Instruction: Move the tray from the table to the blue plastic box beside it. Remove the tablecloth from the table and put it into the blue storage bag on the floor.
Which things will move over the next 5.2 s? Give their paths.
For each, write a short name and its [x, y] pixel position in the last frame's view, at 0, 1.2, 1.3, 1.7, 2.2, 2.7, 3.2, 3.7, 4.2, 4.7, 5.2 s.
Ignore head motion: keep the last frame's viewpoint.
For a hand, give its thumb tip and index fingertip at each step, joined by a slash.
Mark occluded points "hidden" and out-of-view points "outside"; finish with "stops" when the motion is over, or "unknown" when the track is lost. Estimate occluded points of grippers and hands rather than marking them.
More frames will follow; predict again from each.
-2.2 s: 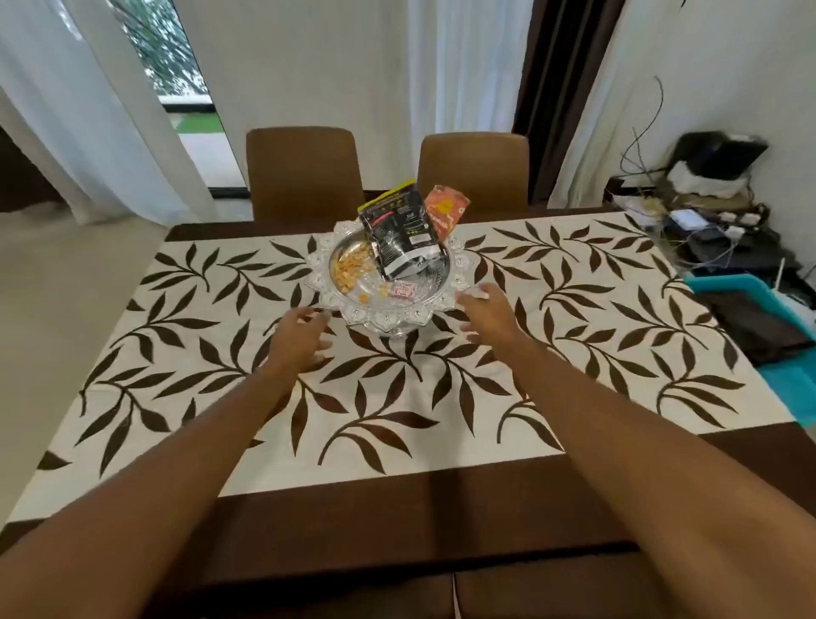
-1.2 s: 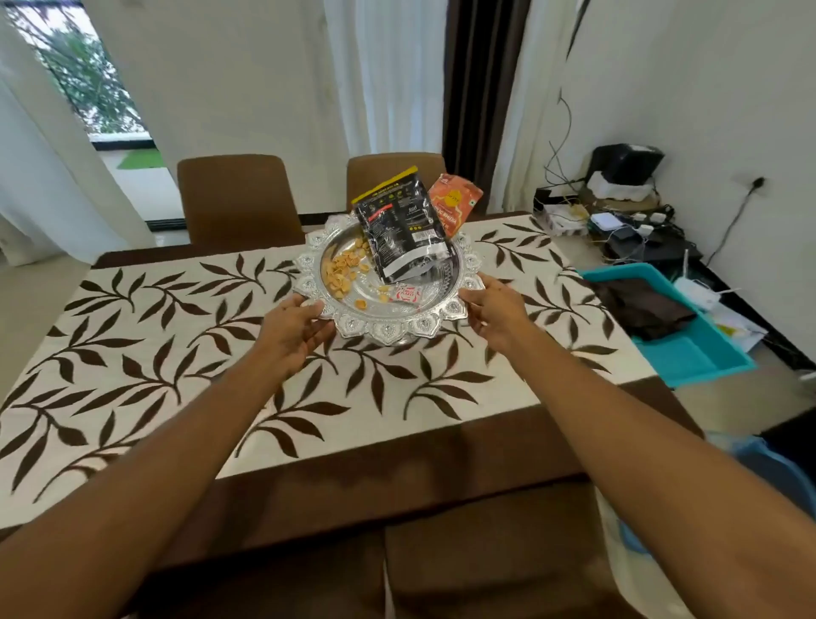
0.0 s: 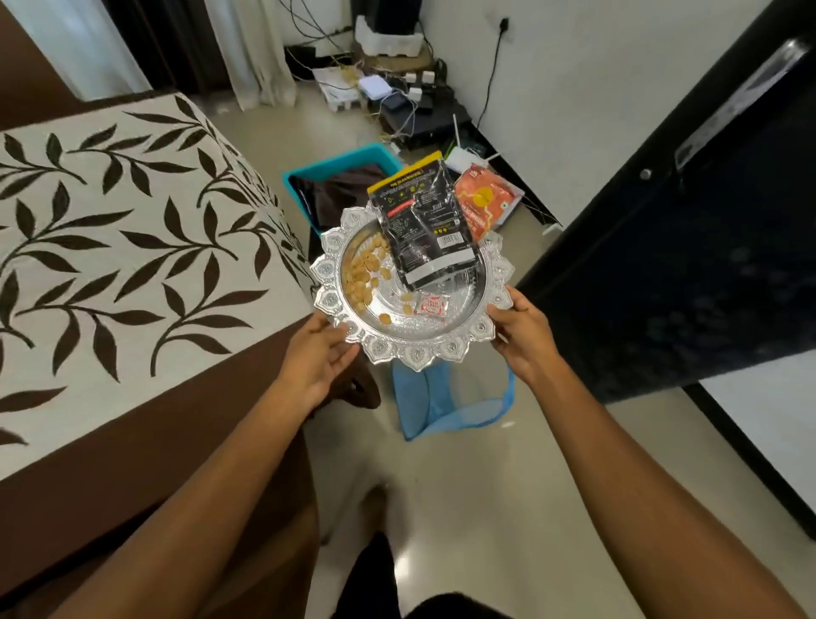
silver tray with snack packets: [412, 283] [383, 229] [382, 239] [382, 251] [378, 240] [378, 240] [378, 240] [378, 240] [378, 240] [378, 240] hidden
leaf-patterned tablecloth: [121, 287] [121, 287] [121, 287] [121, 287] [121, 287] [121, 287] [121, 287] [121, 287] [121, 287] outside outside
left hand: [347, 331]/[345, 315] [352, 244]/[340, 241] [352, 251]/[342, 247] [349, 268]/[343, 258] [334, 264]/[327, 265] [248, 328]/[239, 322] [44, 508]/outside outside outside outside outside
right hand: [484, 312]/[488, 286] [436, 230]/[441, 222] [435, 240]/[441, 231] [431, 244]/[438, 243] [443, 238]/[441, 237] [332, 285]/[324, 281] [174, 401]/[168, 362] outside outside outside outside

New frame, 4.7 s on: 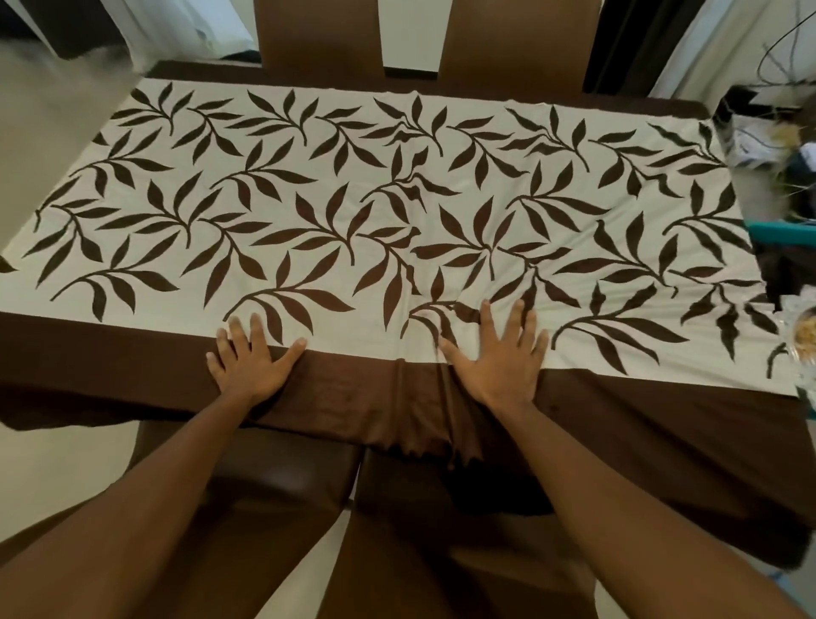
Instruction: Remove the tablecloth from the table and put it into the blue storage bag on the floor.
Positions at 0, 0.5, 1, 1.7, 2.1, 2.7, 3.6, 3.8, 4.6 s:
leaf-patterned tablecloth: [402, 243] [372, 252] [315, 248] [241, 246] [290, 248] [287, 256] [214, 268] [201, 264] [194, 299]
left hand: [302, 339]/[254, 314] [280, 324]/[261, 316] [46, 315]/[38, 303] [44, 332]/[58, 332] [167, 313]/[183, 316] [60, 322]/[35, 310] [55, 268]/[93, 275] [62, 282]/[89, 288] [8, 255]/[75, 225]
right hand: [445, 337]/[489, 302] [339, 333]/[346, 300] [242, 285]/[262, 275] [97, 297]/[100, 303] [203, 284]/[266, 278] [233, 299]/[234, 268] [10, 227]/[115, 207] [18, 264]/[50, 197] [52, 279]/[46, 264]

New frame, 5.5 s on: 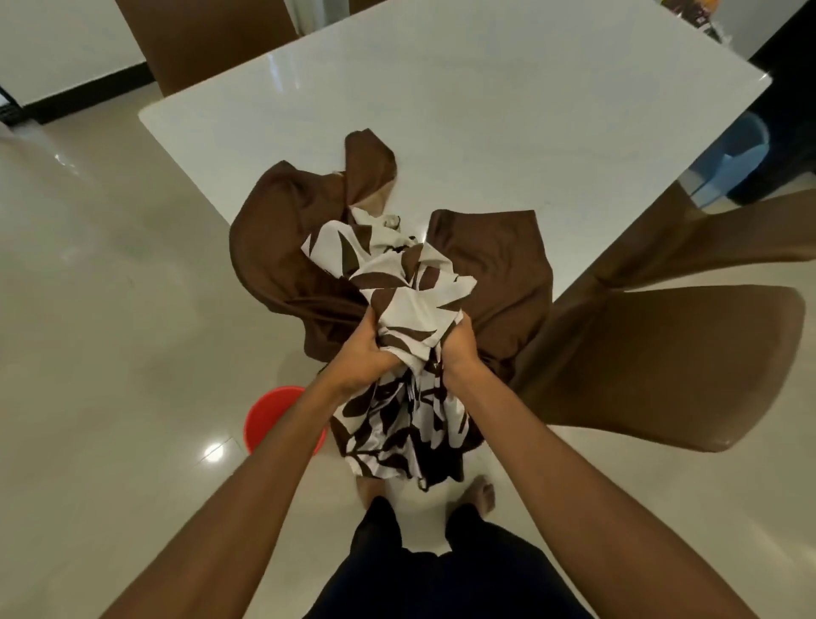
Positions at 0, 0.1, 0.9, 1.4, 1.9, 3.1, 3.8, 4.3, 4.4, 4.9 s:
leaf-patterned tablecloth: [402, 313] [405, 311] [663, 526] outside outside outside [747, 117] [697, 170] [692, 174] [690, 163]
left hand: [413, 354]/[389, 293] [421, 352]/[401, 296] [761, 578]/[738, 522] outside outside [812, 133]/[814, 139] [733, 126]/[701, 130] [709, 142]/[693, 143] [704, 145]/[688, 143] [705, 147]/[685, 148]
right hand: [432, 299]/[410, 302] [451, 320]/[431, 324] [722, 603]/[691, 532] unknown

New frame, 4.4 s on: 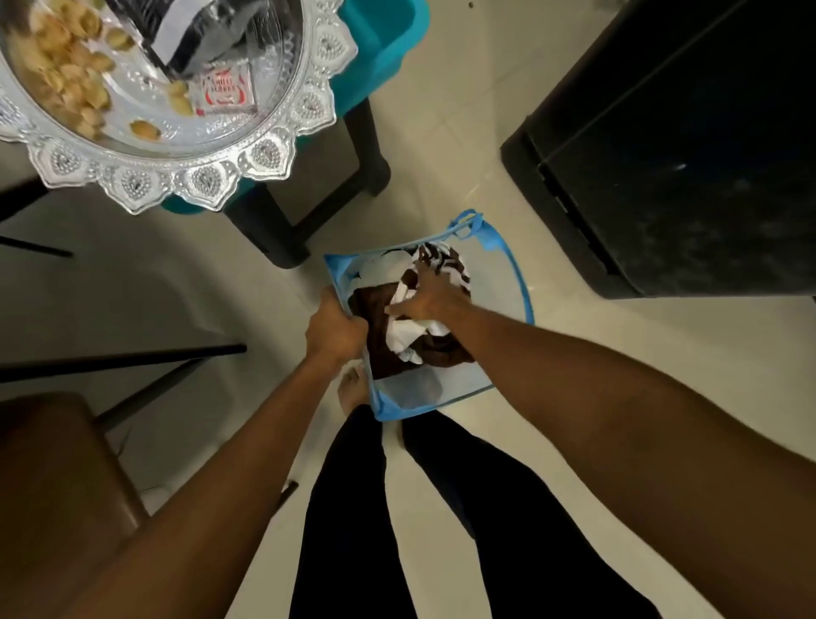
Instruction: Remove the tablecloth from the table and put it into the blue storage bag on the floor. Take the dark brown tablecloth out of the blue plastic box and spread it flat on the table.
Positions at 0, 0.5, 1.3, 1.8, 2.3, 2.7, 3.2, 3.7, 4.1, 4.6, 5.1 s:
leaf-patterned tablecloth: [408, 316] [389, 307] [398, 307] stops
left hand: [363, 318]/[345, 295] [344, 340]/[323, 318] outside outside outside outside outside outside outside unknown
right hand: [383, 309]/[417, 264] [409, 307]/[418, 309] outside outside outside outside outside outside outside unknown

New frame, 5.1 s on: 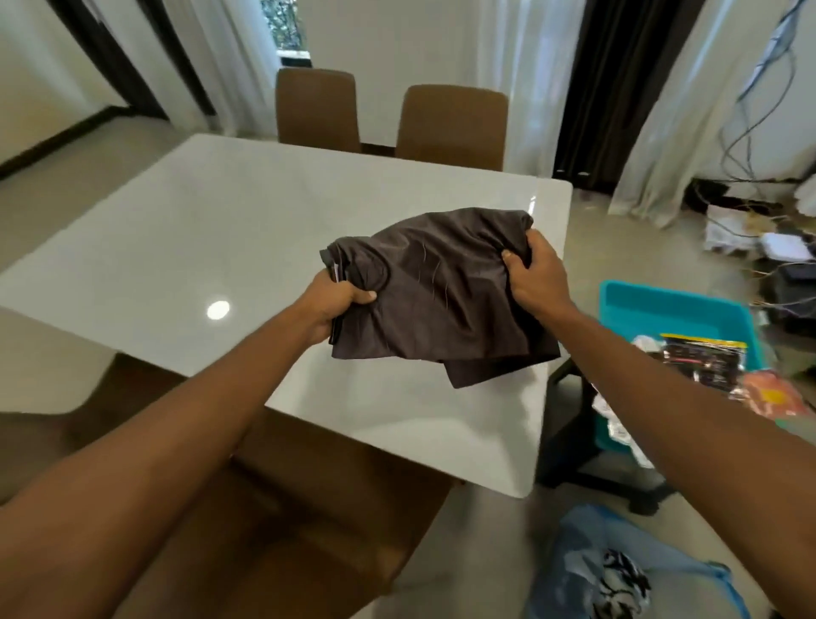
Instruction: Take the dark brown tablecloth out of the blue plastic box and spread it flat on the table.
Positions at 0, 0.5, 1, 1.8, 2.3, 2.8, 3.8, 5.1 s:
dark brown tablecloth: [440, 291] [278, 327] [243, 304] [230, 232] [238, 237] [196, 238] [178, 255] [205, 283]
left hand: [374, 303]/[373, 277] [221, 323]/[222, 306] [191, 297]/[192, 284] [209, 252]/[214, 221] [222, 273]/[242, 250] [175, 282]/[217, 253] [141, 204]/[170, 193] [110, 319]/[139, 311]
right hand: [508, 252]/[511, 240] [344, 304]/[361, 305] [301, 289]/[317, 294] [279, 230]/[308, 222] [285, 246]/[296, 251] [227, 267]/[260, 261] [241, 248]/[258, 223] [235, 354]/[249, 329]

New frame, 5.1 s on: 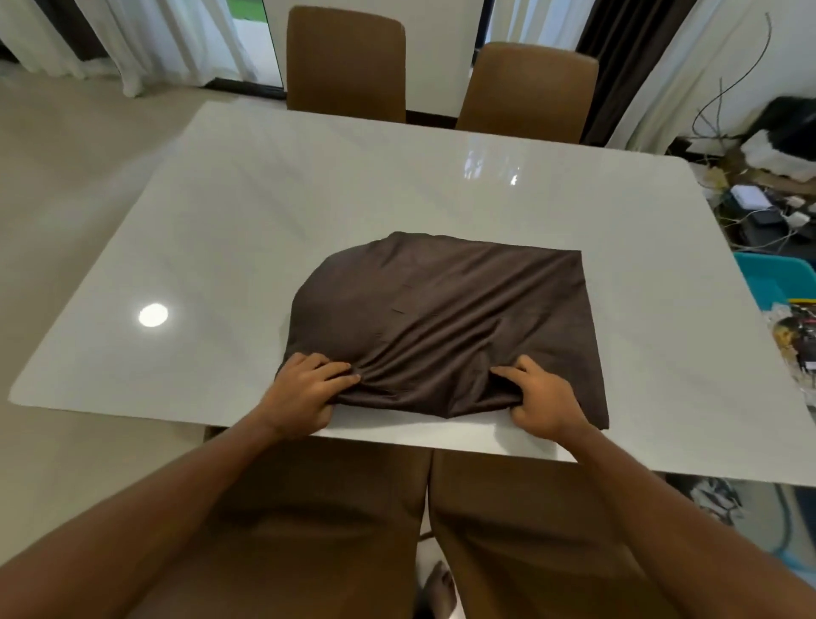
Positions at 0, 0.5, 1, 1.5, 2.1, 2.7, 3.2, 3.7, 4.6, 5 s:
dark brown tablecloth: [444, 328] [439, 332] [425, 335] [414, 309] [427, 313] [436, 313] [453, 333] [435, 389] [429, 349] [423, 338]
left hand: [333, 399]/[357, 378] [341, 292]/[304, 283] [348, 265]/[359, 282] [331, 253]/[312, 228] [334, 279]/[332, 250] [406, 248]/[413, 240] [385, 315]/[399, 312] [371, 476]/[386, 473] [384, 340]/[374, 311] [386, 280]/[376, 255]
right hand: [507, 408]/[495, 373] [449, 319]/[458, 293] [428, 282]/[421, 284] [432, 235]/[419, 212] [476, 269]/[474, 242] [513, 247]/[512, 246] [510, 342]/[519, 347] [478, 398]/[473, 368] [433, 332]/[446, 301] [431, 273]/[442, 250]

